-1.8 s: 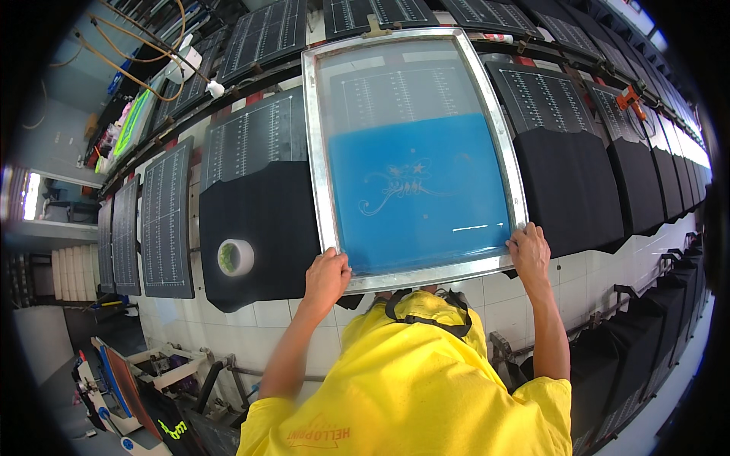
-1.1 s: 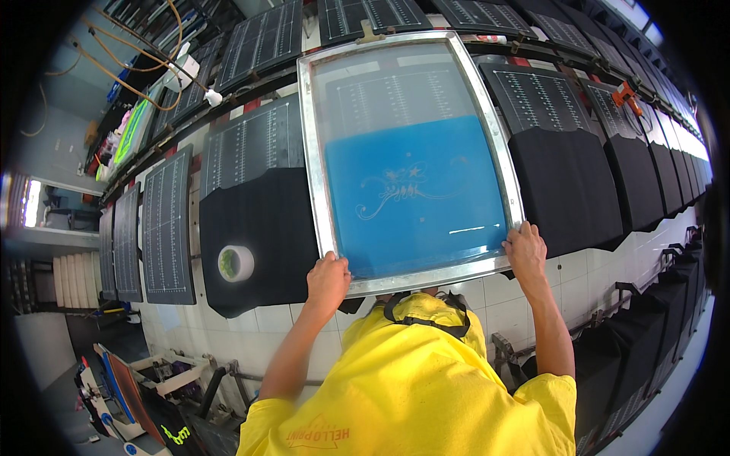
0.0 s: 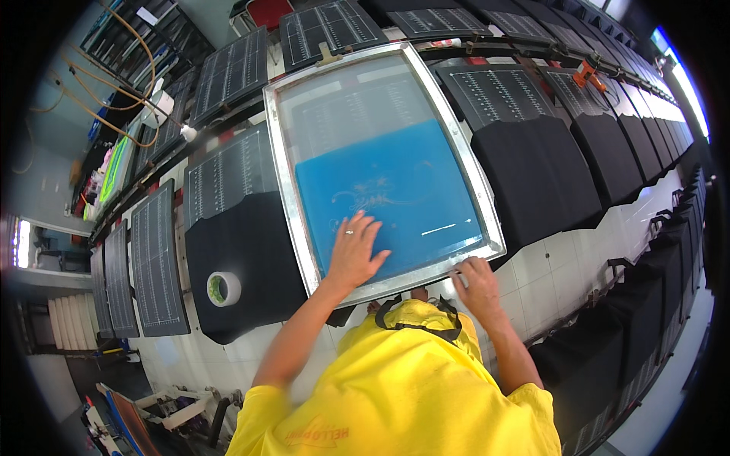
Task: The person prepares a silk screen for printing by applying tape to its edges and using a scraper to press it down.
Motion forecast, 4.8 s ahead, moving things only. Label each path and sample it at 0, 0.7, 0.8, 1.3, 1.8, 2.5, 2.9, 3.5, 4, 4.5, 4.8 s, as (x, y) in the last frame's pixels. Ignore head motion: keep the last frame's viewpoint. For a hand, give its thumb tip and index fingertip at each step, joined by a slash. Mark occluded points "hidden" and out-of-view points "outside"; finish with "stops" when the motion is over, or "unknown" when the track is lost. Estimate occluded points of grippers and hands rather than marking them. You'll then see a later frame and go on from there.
left hand: (386, 252)/(378, 225) (406, 269)/(428, 229) (393, 274)/(417, 234) (335, 292)/(376, 256) (325, 292)/(381, 261) (415, 255)/(440, 257) (453, 247)/(472, 245) (468, 242)/(471, 225) (471, 239)/(470, 216) (360, 279)/(364, 246) (333, 287)/(343, 256)
right hand: (456, 274)/(461, 267) (441, 282)/(447, 278) (441, 282)/(447, 278) (442, 282)/(450, 278) (443, 280)/(452, 278) (440, 283)/(444, 280) (438, 284)/(444, 281) (436, 283)/(443, 281) (436, 283)/(444, 281) (440, 282)/(449, 281) (441, 281)/(451, 277)

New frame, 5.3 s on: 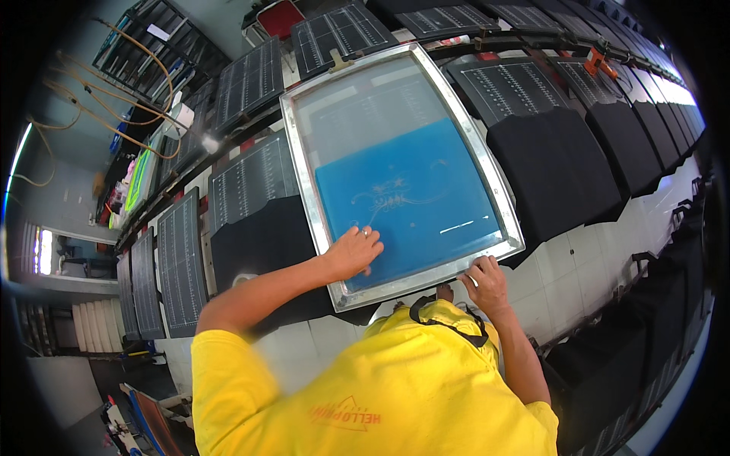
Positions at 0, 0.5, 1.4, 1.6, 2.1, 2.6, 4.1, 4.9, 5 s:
aluminium-framed silk screen with blue stencil: (394, 169) (394, 169) (394, 169) (394, 169) (394, 169) (394, 169) (391, 164) (391, 58) (394, 31)
left hand: (370, 270)/(375, 251) (416, 265)/(419, 267) (496, 253)/(497, 242) (461, 262)/(466, 254) (363, 309)/(358, 297) (364, 309)/(359, 291) (315, 248)/(320, 250) (206, 173)/(215, 174) (174, 138)/(180, 130)
right hand: (461, 277)/(471, 275) (461, 277)/(470, 275) (460, 278)/(460, 273) (459, 278)/(463, 275) (463, 277)/(467, 273) (510, 243)/(506, 240) (503, 181)/(502, 179) (548, 139)/(526, 130) (569, 126)/(544, 109)

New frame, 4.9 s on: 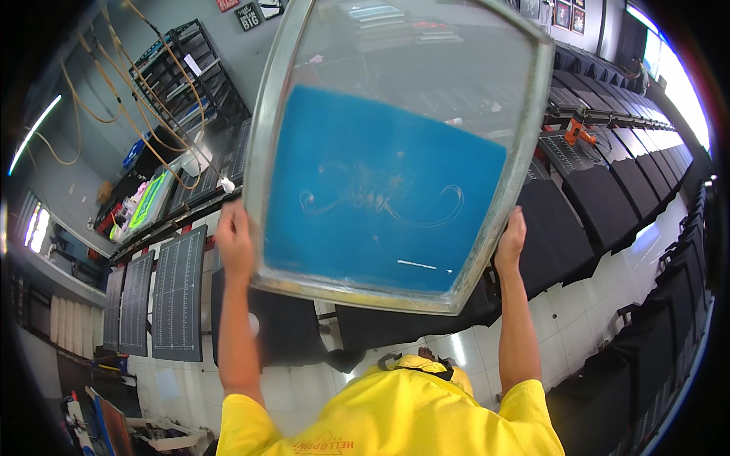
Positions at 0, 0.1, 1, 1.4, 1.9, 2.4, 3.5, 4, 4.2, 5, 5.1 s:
aluminium-framed silk screen with blue stencil: (395, 142) (399, 121) (419, 174) (429, 236) (435, 243) (437, 246) (433, 242) stops
roll of clear tape with green core: (252, 325) (252, 325) (252, 325) (252, 325) (252, 325) (252, 325) (246, 325) (340, 318) (356, 320) (377, 339) (379, 346)
left hand: (238, 210)/(243, 214) (220, 174)/(225, 169) (287, 257)/(301, 263) (311, 281)/(319, 294) (323, 275)/(328, 291) (335, 277)/(324, 280) (247, 340)/(243, 331) (338, 343)/(336, 336) (359, 348)/(355, 338) (379, 364)/(375, 354) (376, 370)/(373, 357)
right hand: (517, 209)/(500, 203) (535, 195)/(515, 184) (484, 272)/(475, 263) (462, 312)/(453, 316) (465, 305)/(456, 313) (466, 303)/(462, 318) (422, 334)/(424, 342) (386, 329)/(381, 315) (383, 337)/(378, 318) (398, 347)/(397, 339) (399, 351)/(400, 342)

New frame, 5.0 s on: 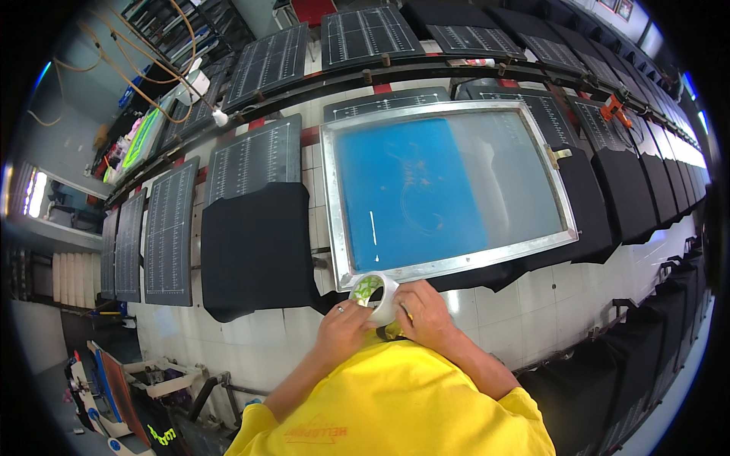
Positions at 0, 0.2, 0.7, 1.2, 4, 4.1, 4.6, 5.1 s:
roll of clear tape with green core: (374, 299) (376, 307) (358, 312) (331, 289) (246, 280) stops
left hand: (374, 325)/(370, 313) (370, 330)/(368, 316) (362, 317)/(357, 306) (337, 291)/(327, 288) (376, 412)/(362, 410) (358, 339)/(349, 337) (355, 283)/(351, 277) (356, 275)/(348, 278)
right hand: (397, 309)/(397, 301) (397, 314)/(400, 304) (446, 286)/(449, 284) (529, 238)/(533, 238) unknown

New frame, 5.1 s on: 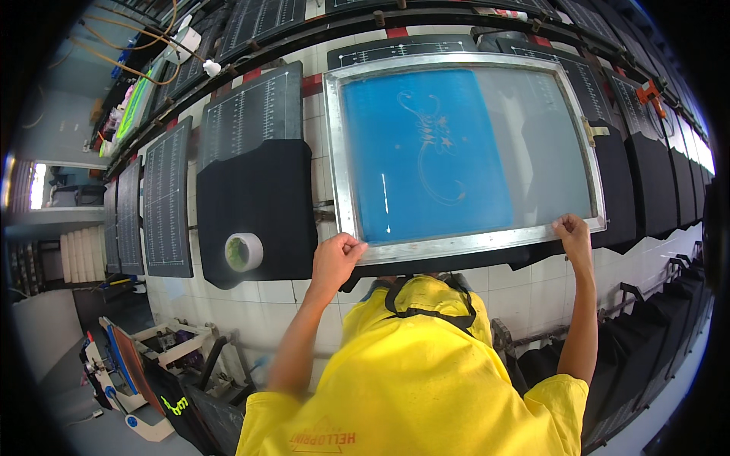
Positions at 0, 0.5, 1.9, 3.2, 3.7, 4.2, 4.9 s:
left hand: (364, 245)/(355, 248) (366, 242)/(356, 243) (367, 240)/(357, 241) (366, 241)/(358, 240) (364, 241)/(355, 231) (362, 237)/(354, 226) (470, 222)/(484, 179)
right hand: (555, 223)/(559, 229) (551, 218)/(558, 220) (545, 216)/(552, 216) (542, 218)/(550, 217) (540, 217)/(551, 213) (544, 212)/(554, 210) (484, 257)/(490, 245)

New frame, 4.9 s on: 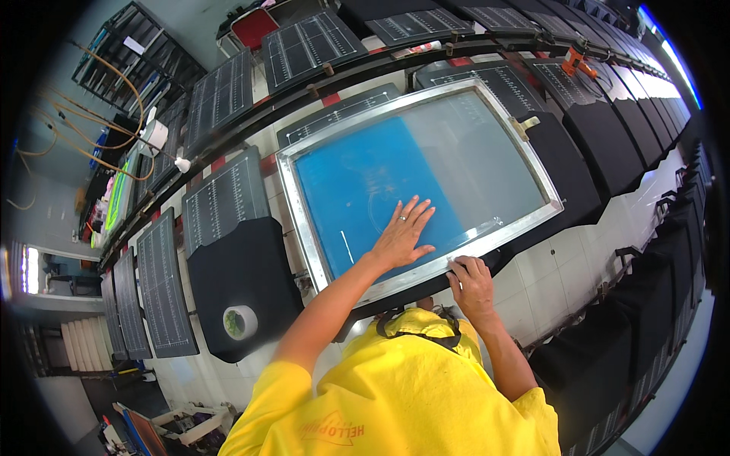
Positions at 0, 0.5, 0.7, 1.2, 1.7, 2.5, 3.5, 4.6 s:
left hand: (432, 251)/(433, 209) (409, 270)/(431, 225) (386, 278)/(410, 235) (344, 296)/(378, 257) (348, 285)/(390, 251) (431, 248)/(457, 247) (483, 228)/(502, 203) (448, 236)/(451, 238)

